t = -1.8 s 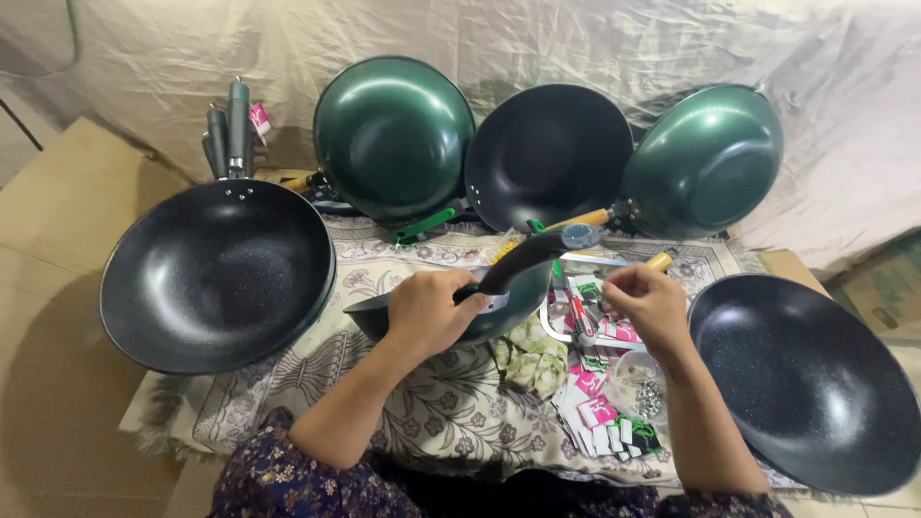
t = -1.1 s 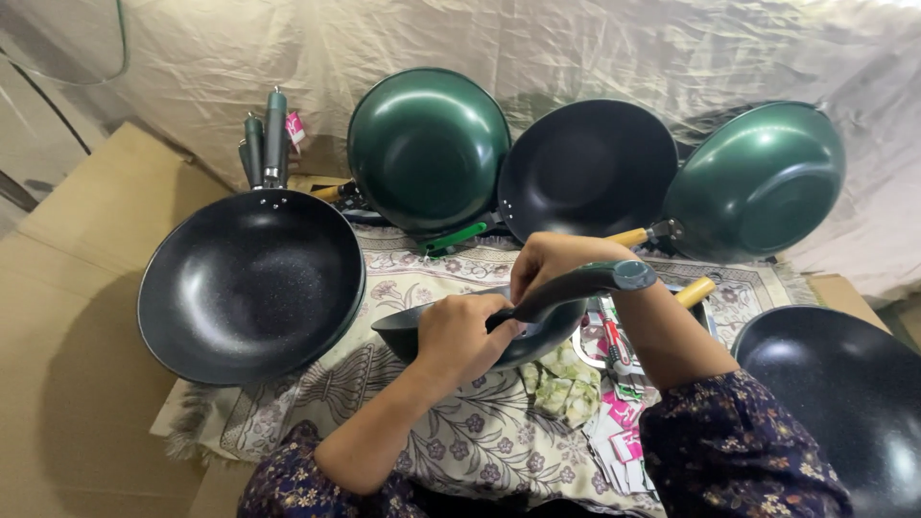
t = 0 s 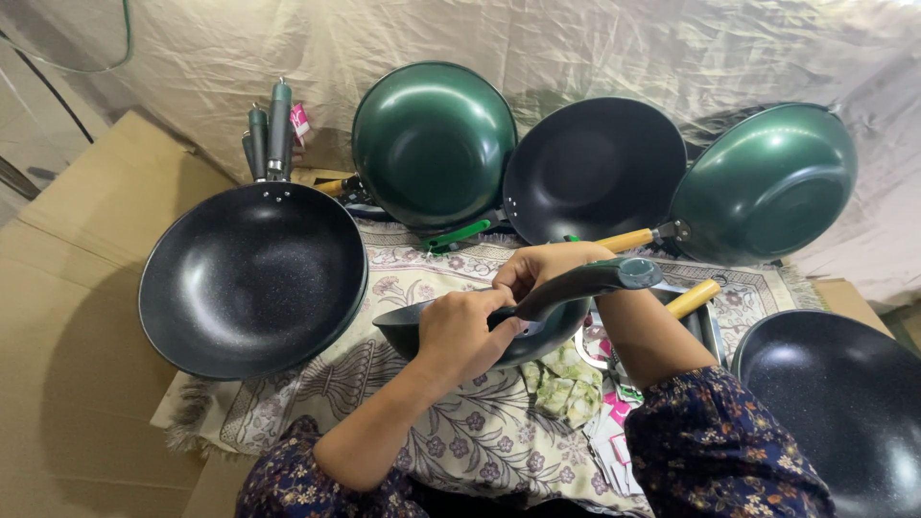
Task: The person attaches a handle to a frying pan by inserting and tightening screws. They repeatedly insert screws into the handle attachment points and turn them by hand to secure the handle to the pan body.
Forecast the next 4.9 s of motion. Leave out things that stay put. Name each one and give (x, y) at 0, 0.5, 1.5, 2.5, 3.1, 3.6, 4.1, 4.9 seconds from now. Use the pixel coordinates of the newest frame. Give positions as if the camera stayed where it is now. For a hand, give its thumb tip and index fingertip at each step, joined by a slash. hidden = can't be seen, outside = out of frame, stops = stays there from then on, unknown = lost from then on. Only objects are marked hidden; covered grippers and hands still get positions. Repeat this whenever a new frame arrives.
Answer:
dark pan handle with green end cap: (581, 281) (581, 281) (584, 284) (568, 264) (566, 262) (564, 264) (554, 266) (549, 260)
left hand: (516, 316)/(509, 318) (517, 318)/(511, 319) (518, 318)/(513, 317) (514, 309)/(509, 304) (515, 318)/(507, 297) (522, 318)/(507, 300) (517, 312)/(505, 312) (517, 309)/(500, 321)
right hand: (519, 322)/(509, 321) (519, 327)/(518, 325) (546, 296)/(489, 275) (523, 322)/(481, 275) (525, 329)/(490, 283) (528, 325)/(489, 277) (522, 323)/(494, 274) (525, 318)/(518, 271)

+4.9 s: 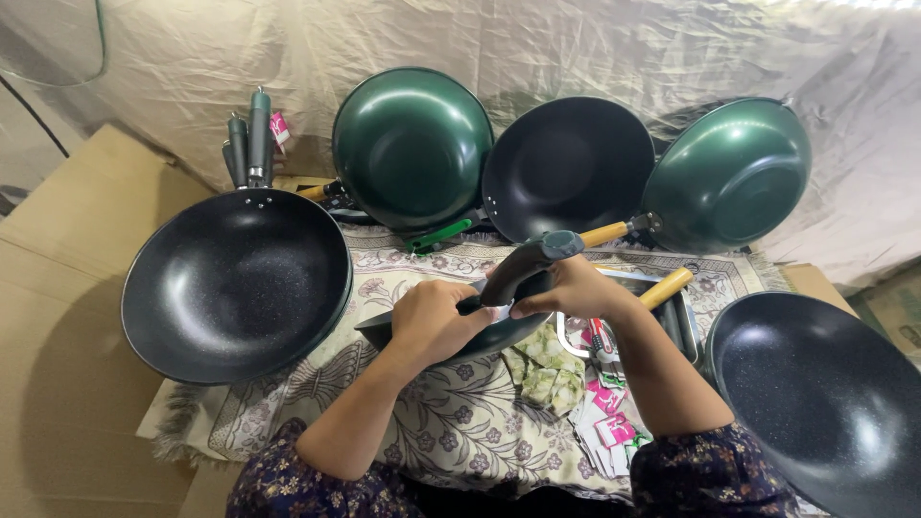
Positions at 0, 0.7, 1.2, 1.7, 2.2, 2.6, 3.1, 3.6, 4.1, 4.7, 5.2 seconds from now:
dark green frying pan body: (458, 321) (469, 319) stops
dark pan handle with green end cap: (524, 260) (529, 266) (524, 252) (527, 251) (529, 254) (536, 255) (545, 258) (549, 262) stops
small silver nut: hidden hidden hidden hidden hidden hidden (602, 327) (514, 314) stops
left hand: (495, 309)/(479, 323) (501, 313)/(481, 326) (497, 304)/(478, 321) (499, 300)/(481, 320) (499, 298)/(480, 324) (504, 301)/(481, 324) (510, 307)/(490, 323) stops
right hand: (504, 318)/(495, 273) (582, 312)/(586, 276) (645, 387)/(643, 382) (648, 383)/(643, 377) (643, 386)/(642, 382) (643, 383)/(644, 381) (592, 333)/(602, 324) (516, 322)/(516, 311) (522, 319)/(519, 312) stops

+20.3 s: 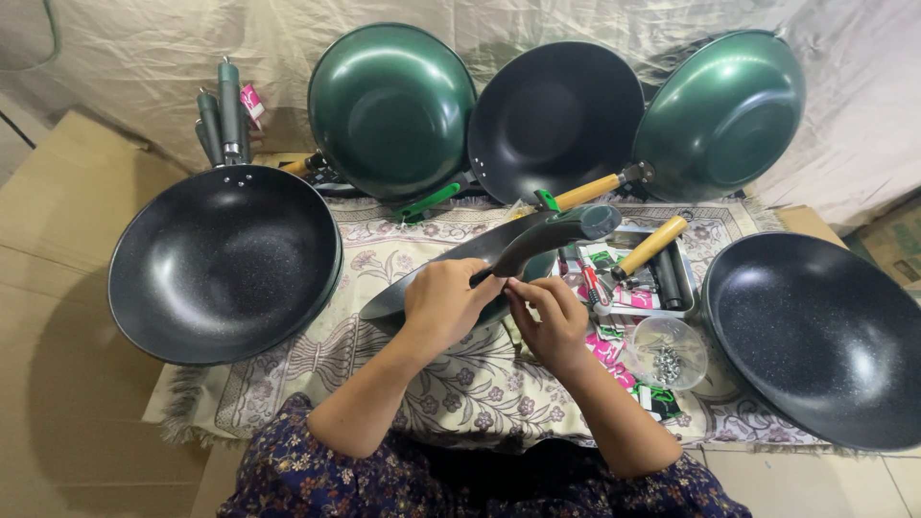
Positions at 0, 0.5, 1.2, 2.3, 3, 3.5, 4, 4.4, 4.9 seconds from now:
dark pan handle with green end cap: (548, 233) (547, 233) (546, 232) (544, 241) (535, 248) (534, 251) (534, 253) (542, 250) (534, 258)
left hand: (507, 267)/(488, 284) (512, 264)/(488, 288) (506, 266)/(485, 290) (489, 275)/(487, 272) (482, 292)/(481, 268) stops
right hand: (509, 286)/(508, 282) (509, 285)/(515, 289) (510, 286)/(513, 283) (519, 274)/(529, 246) (506, 282)/(514, 264) stops

